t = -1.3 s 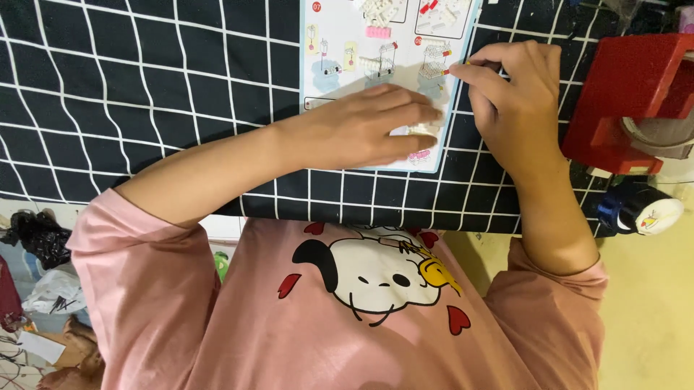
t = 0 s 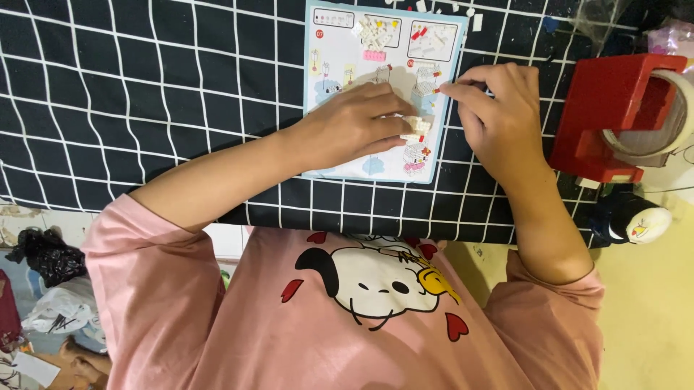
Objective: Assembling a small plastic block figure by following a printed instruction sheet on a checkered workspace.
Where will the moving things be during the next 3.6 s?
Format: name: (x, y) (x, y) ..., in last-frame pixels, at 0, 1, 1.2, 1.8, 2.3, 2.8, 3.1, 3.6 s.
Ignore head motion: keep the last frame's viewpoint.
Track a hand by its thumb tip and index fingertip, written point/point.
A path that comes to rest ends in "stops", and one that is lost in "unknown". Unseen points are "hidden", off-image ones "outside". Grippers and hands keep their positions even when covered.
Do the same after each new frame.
partly built white block figure: (415, 128) (417, 122) (417, 121) (414, 118) stops
left hand: (404, 141)/(409, 130) (410, 129)/(403, 124) (411, 128)/(401, 123) (409, 126)/(401, 118) (408, 127)/(399, 116) (408, 125)/(396, 115) (404, 123)/(397, 114) (354, 78)/(364, 66)
right hand: (467, 84)/(444, 86) (461, 86)/(443, 85) (459, 86)/(444, 84) (480, 79)/(465, 77) (456, 88)/(452, 86) (449, 85)/(447, 81) (462, 69)/(457, 67) (452, 59)/(455, 62)

